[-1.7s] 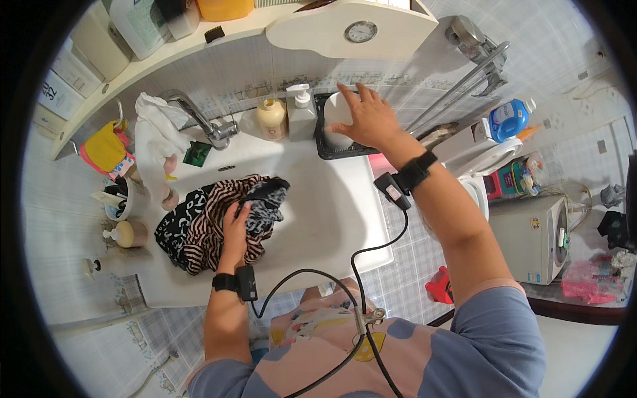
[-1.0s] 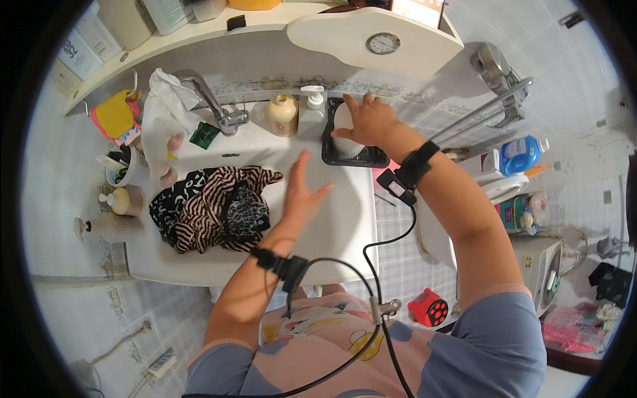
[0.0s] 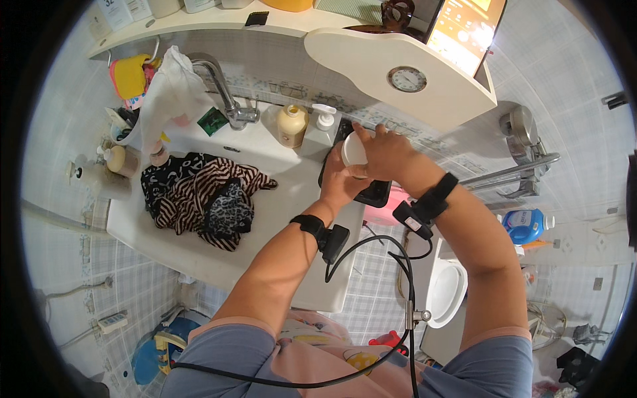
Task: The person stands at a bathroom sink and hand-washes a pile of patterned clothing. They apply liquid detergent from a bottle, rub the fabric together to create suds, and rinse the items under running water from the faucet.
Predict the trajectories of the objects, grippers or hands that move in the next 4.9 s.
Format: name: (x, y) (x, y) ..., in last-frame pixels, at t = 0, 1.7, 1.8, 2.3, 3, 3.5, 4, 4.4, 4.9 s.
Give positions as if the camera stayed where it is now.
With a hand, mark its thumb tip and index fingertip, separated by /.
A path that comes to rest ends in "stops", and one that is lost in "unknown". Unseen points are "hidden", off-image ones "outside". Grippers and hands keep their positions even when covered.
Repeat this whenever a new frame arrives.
round white lid: (356, 148) (387, 151) (383, 151) hidden hidden hidden hidden hidden hidden
grey leopard-print underwear: (229, 211) (229, 211) (229, 211) (229, 211) (236, 209) (215, 204) (208, 198) (209, 191) (200, 199)
left hand: (378, 175)/(360, 145) (367, 177)/(343, 141) (369, 178)/(345, 141) (350, 186)/(331, 151) (229, 218)/(217, 200) (192, 196)/(208, 191) (187, 195)/(203, 190) (189, 196)/(202, 192) (190, 187)/(201, 180)
right hand: (353, 174)/(354, 128) (400, 149)/(398, 138) (392, 142)/(396, 131) (358, 158)/(357, 140) (394, 137)/(385, 132) (253, 174)/(246, 175) (183, 216)/(196, 194) (173, 214)/(193, 189) (203, 174)/(211, 163)

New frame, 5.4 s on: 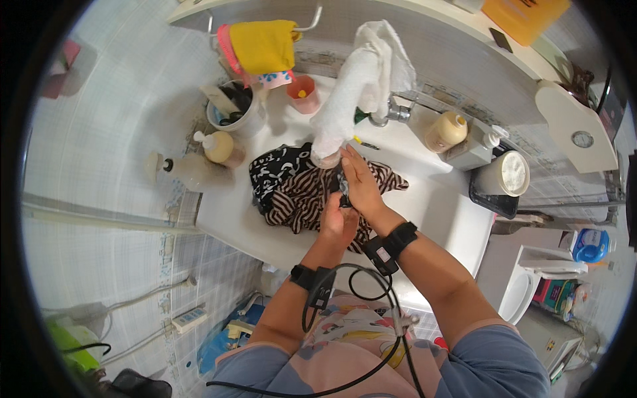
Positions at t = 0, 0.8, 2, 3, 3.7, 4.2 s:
grey leopard-print underwear: (341, 186) (332, 183) (329, 202) (351, 199) (331, 199) (344, 208)
left hand: (333, 190)/(349, 182) (305, 172)/(320, 164) (325, 196)/(334, 184) (326, 184)/(352, 185) (330, 195)/(341, 194) (331, 195)/(342, 193)
right hand: (344, 168)/(340, 154) (349, 188)/(350, 172) (325, 189)/(332, 185) (364, 201)/(355, 183) (337, 200)/(341, 196) (351, 180)/(352, 182)

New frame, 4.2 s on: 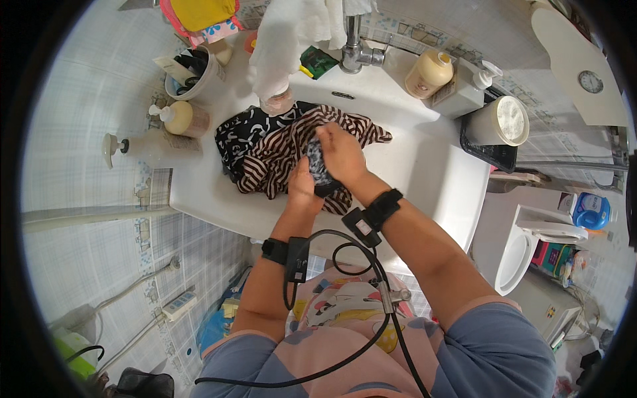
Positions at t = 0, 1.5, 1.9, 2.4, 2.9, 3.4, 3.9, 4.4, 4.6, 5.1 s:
grey leopard-print underwear: (318, 165) (318, 165) (323, 161) (332, 161) (333, 152) (336, 161) (312, 176) (346, 168) (357, 161) (326, 152)
left hand: (304, 153)/(316, 150) (309, 152)/(323, 147) (317, 150)/(304, 132) (287, 148)/(287, 144) (291, 160)/(281, 138) (275, 161)/(281, 141) (272, 155)/(297, 137) (298, 180)/(298, 161) (292, 180)/(290, 166) (271, 146)/(285, 144)
right hand: (322, 133)/(325, 135) (317, 141)/(324, 144) (339, 153)/(331, 147) (373, 131)/(360, 136) (403, 122)/(395, 116) (397, 141)/(393, 124) (338, 175)/(335, 165) (402, 129)/(389, 130) (417, 126)/(396, 123) (388, 136)/(382, 125)

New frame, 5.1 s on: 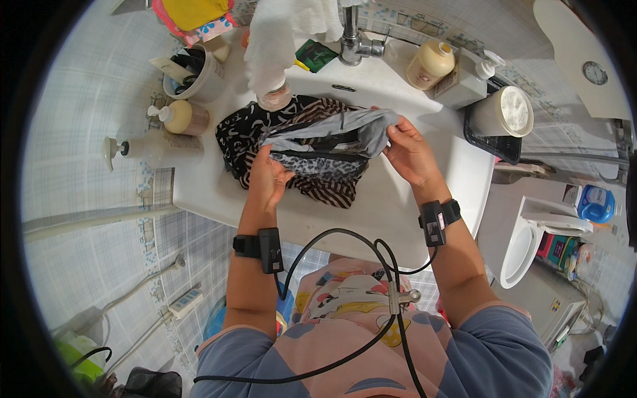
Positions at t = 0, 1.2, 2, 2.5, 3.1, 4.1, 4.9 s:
grey leopard-print underwear: (328, 145) (332, 159) (310, 152) (318, 168) (318, 152) (329, 155) (348, 173)
left hand: (272, 141)/(287, 138) (297, 161)/(315, 149) (304, 157)/(318, 152) (307, 154)/(323, 153) (275, 140)/(277, 119) (271, 162)/(269, 142) (312, 189)/(311, 183)
right hand: (390, 128)/(383, 117) (341, 143)/(333, 127) (299, 155)/(307, 152) (313, 123)/(320, 132) (350, 176)/(345, 161) (405, 134)/(399, 137) (400, 124)/(391, 128)

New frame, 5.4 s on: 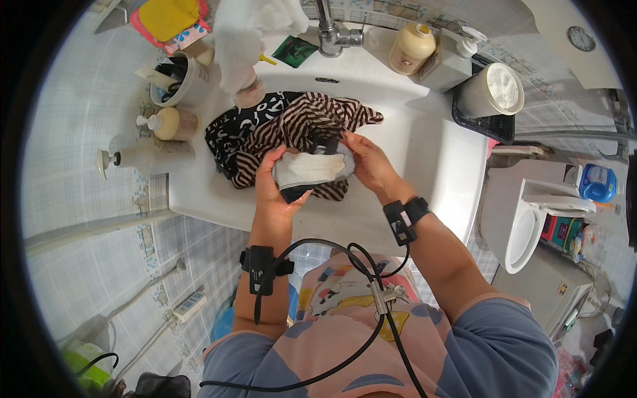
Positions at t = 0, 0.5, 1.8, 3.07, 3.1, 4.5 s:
grey leopard-print underwear: (313, 169) (309, 164) (319, 170) (279, 157) (276, 157) (261, 170)
pink and black striped garment: (299, 129) (299, 129) (299, 129) (311, 138) (311, 138) (291, 146)
left hand: (276, 148)/(288, 150) (263, 171)/(276, 153) (300, 154)/(309, 146) (271, 150)/(276, 143) (269, 152)/(273, 144) (255, 165)/(257, 156)
right hand: (351, 137)/(343, 136) (349, 138)/(338, 140) (291, 148)/(300, 142) (344, 95)/(349, 92) (343, 102)/(350, 95) (296, 145)/(323, 130)

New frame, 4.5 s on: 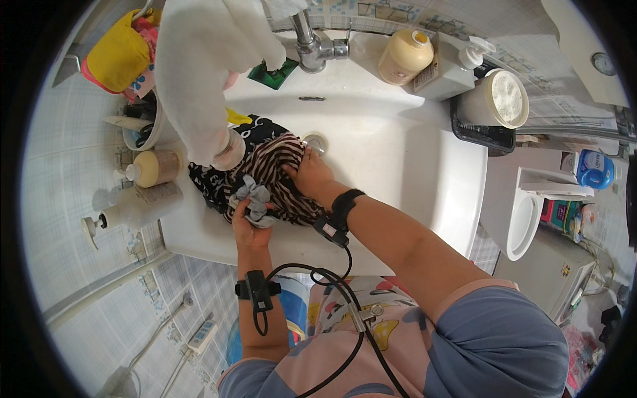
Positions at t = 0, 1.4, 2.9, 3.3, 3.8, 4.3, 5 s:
grey leopard-print underwear: (254, 201) (280, 146) (283, 152) (268, 151) (252, 151) (276, 168) (276, 152)
pink and black striped garment: (282, 177) (273, 215) stops
left hand: (247, 197)/(247, 187) (269, 137)/(270, 133) (266, 137)/(274, 131) (243, 163)/(239, 147) (242, 140)/(259, 129) (259, 144)/(272, 136) (232, 155)/(229, 149)
right hand: (286, 167)/(313, 146) (347, 31)/(352, 43) (301, 107)/(315, 81) (283, 131)/(277, 116) (243, 155)/(244, 133) (258, 132)/(266, 122) (316, 154)/(293, 126)

